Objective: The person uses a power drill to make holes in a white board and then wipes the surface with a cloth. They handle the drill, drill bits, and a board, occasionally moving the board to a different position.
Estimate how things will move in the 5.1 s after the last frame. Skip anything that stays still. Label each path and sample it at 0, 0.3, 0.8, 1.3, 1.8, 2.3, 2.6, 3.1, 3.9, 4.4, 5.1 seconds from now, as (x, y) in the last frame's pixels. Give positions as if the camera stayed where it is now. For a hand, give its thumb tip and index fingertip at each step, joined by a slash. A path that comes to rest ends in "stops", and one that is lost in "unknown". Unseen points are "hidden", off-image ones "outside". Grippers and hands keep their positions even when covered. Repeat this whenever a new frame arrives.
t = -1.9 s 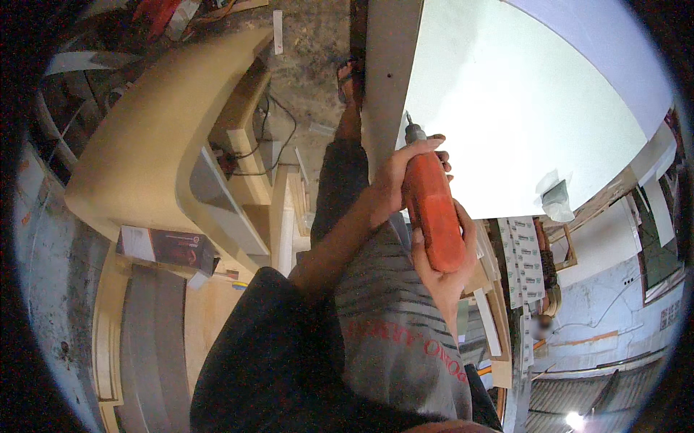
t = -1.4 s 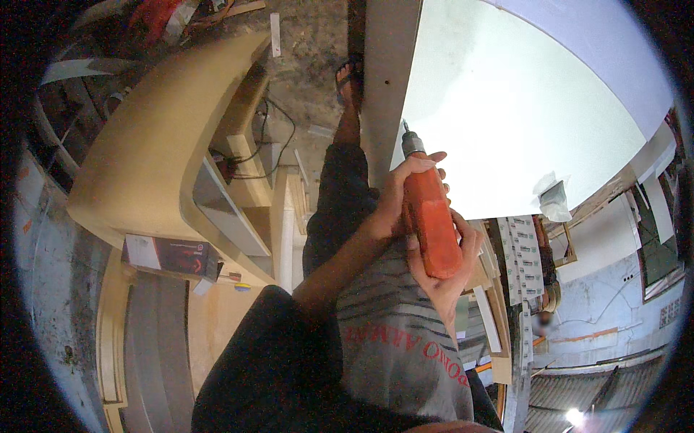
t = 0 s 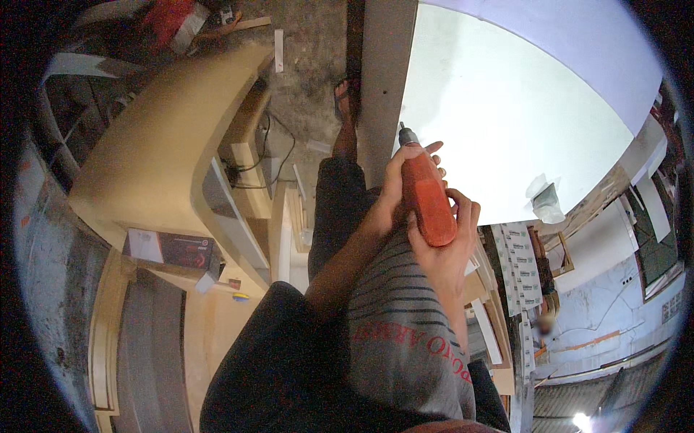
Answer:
orange corded power drill: (426, 193) (430, 191) (423, 185) (458, 230) (449, 264) (419, 257) (433, 249) (440, 258) (454, 364) (449, 371) (465, 354)
clear plastic bag of screws: (545, 201) (545, 201) (545, 201) (545, 201) (545, 201) (542, 180) (545, 176) (550, 199) (548, 223) stops
small dark screw: hidden hidden hidden hidden hidden hidden hidden hidden (480, 357) (460, 382) (461, 369)
left hand: (418, 148)/(440, 147) (417, 144)/(439, 143) (411, 146)/(437, 140) (454, 196)/(450, 192) (533, 217)/(537, 209) (538, 177)/(540, 170) (537, 175)/(538, 169) (548, 191)/(548, 189) (487, 361)/(490, 352) (462, 387)/(465, 379) (460, 379)/(463, 366)
right hand: (415, 217)/(451, 194) (418, 214)/(458, 190) (409, 212)/(456, 181) (454, 256)/(472, 235) (446, 271)/(449, 265) (418, 266)/(415, 260) (429, 261)/(428, 255) (435, 271)/(437, 263) (439, 382)/(467, 359) (434, 385)/(463, 367) (459, 368)/(481, 346)

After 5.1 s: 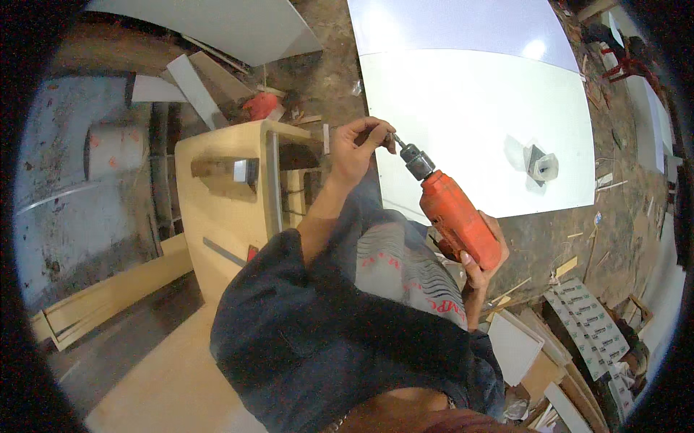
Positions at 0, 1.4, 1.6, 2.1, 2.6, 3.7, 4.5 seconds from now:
orange corded power drill: (455, 216) (449, 220) (436, 187) (400, 121) (401, 108) (500, 309) (500, 287)
small dark screw: (393, 135) (398, 138) (381, 120) (370, 97) (360, 68) (510, 263) hidden
left hand: (382, 122)/(391, 129) (392, 130)/(405, 138) (376, 118)/(387, 122) (368, 95)/(376, 92) (338, 72)/(382, 73) (469, 286)/(527, 240) (429, 255)/(456, 245)
right hand: (466, 253)/(480, 214) (453, 254)/(473, 221) (440, 215)/(457, 185) (396, 127)/(415, 118) (417, 139)/(442, 135) (490, 333)/(510, 293) (500, 311)/(516, 267)

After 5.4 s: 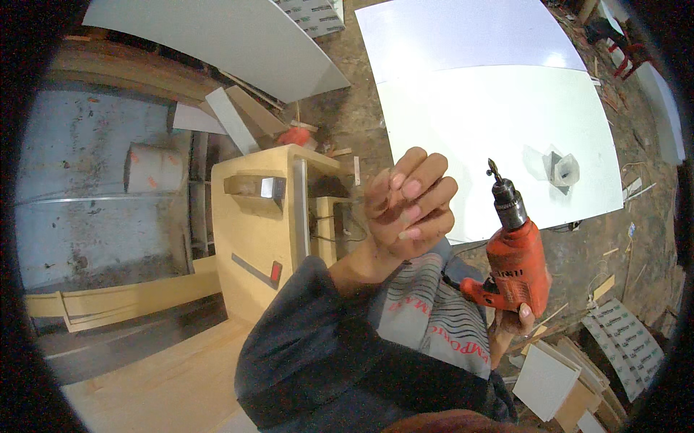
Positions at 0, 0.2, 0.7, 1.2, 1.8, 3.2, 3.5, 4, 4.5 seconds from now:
orange corded power drill: (516, 261) (516, 261) (514, 262) (514, 263) (510, 263) (445, 166) (468, 189) (474, 214) (467, 197)
small dark screw: hidden hidden hidden hidden hidden (367, 90) (376, 97) (393, 122) (384, 113)
left hand: (378, 175)/(389, 185) (366, 178)/(387, 197) (367, 201)/(375, 182) (354, 207)/(369, 211) (346, 179)/(357, 212) (365, 99)/(367, 92) (377, 103)/(381, 92) (370, 121)/(391, 117) (367, 112)/(387, 112)
right hand: (519, 298)/(532, 254) (520, 299)/(533, 256) (520, 299)/(532, 255) (519, 300)/(530, 257) (518, 298)/(527, 256) (467, 196)/(477, 165) (487, 231)/(498, 189) (495, 264)/(507, 217) (490, 239)/(495, 195)

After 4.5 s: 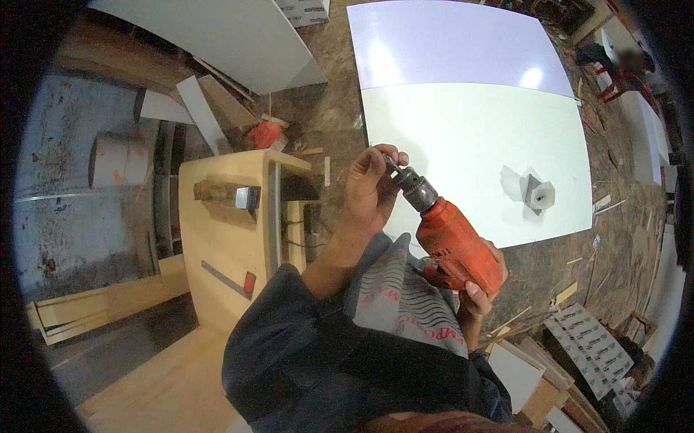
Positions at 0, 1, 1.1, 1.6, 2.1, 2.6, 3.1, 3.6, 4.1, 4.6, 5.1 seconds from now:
orange corded power drill: (454, 241) (390, 141) (389, 130) (376, 105) (376, 103) (376, 103) (368, 100) (370, 103) (364, 101) (366, 104) (367, 95)
small dark screw: (385, 157) (373, 126) (375, 119) (370, 107) (369, 107) (368, 106) (369, 108) (362, 101) (362, 101) (362, 101) hidden
left hand: (367, 154)/(387, 155) (372, 126)/(382, 126) (373, 120)/(383, 120) (369, 107)/(377, 107) (369, 108)/(377, 109) (368, 108)/(376, 108) (368, 110)/(377, 110) (366, 95)/(379, 99) (367, 92)/(375, 102) (369, 96)/(375, 104) (366, 90)/(377, 99)
right hand: (473, 286)/(480, 239) (390, 151)/(408, 140) (387, 137)/(404, 129) (374, 109)/(390, 102) (373, 107)/(387, 98) (374, 107)/(387, 98) (364, 105)/(378, 96) (361, 101)/(375, 91) (347, 98)/(367, 89) (348, 101)/(371, 92) (350, 86)/(374, 85)

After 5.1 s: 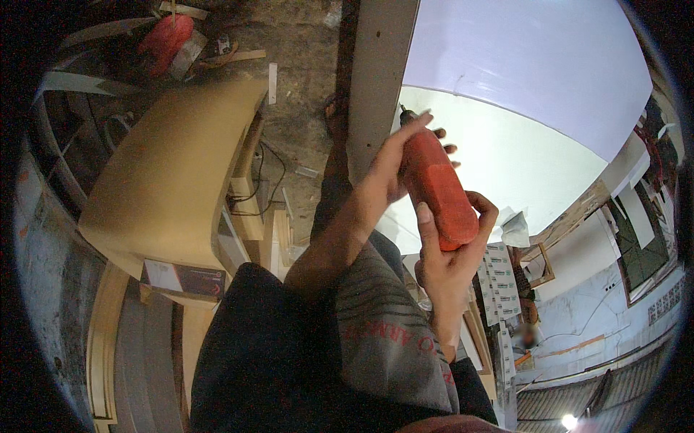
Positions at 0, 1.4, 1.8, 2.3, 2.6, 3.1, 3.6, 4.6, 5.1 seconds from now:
orange corded power drill: (436, 186) (435, 176) (440, 179) (438, 176) (442, 176) (440, 168) (444, 165) (426, 313) (415, 348)
left hand: (426, 115)/(433, 124) (426, 118)/(431, 115) (429, 122)/(431, 114) (428, 120)/(432, 119) (429, 119)/(434, 121) (424, 110)/(432, 116) (426, 106)/(435, 117) (369, 119)/(357, 124) (391, 78)/(377, 74)
right hand: (423, 210)/(463, 198) (420, 196)/(467, 188) (427, 198)/(471, 193) (421, 196)/(468, 188) (422, 193)/(470, 185) (417, 193)/(460, 177) (431, 192)/(471, 175) (426, 324)/(430, 316) (414, 362)/(419, 353)

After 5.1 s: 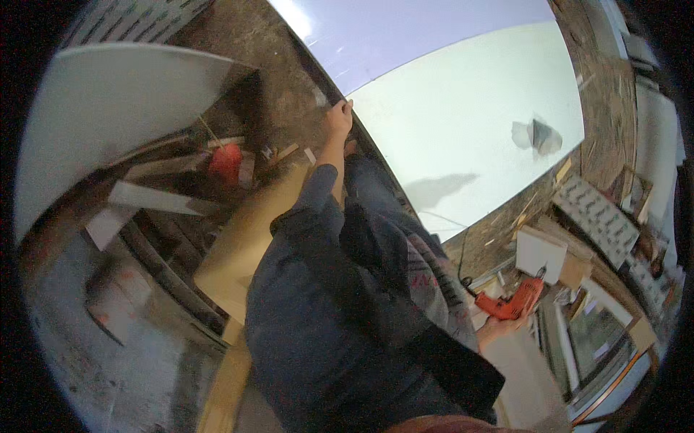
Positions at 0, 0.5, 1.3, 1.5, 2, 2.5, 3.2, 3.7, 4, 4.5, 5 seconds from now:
orange corded power drill: (520, 300) (516, 279) (483, 227) (476, 224) (459, 224) (455, 224) (458, 227) (518, 420) (517, 425) outside (500, 349)
clear plastic bag of screws: (543, 137) (543, 137) (543, 137) (543, 137) (543, 137) (551, 161) (474, 94) (344, 21) stops
left hand: (354, 103)/(349, 107) (400, 209)/(419, 185) outside unknown
right hand: (526, 313)/(529, 305) (521, 288)/(526, 279) (482, 231)/(482, 229) (479, 230)/(477, 226) (464, 241)/(458, 225) (457, 237)/(453, 225) (458, 241)/(455, 232) (519, 427)/(532, 424) unknown

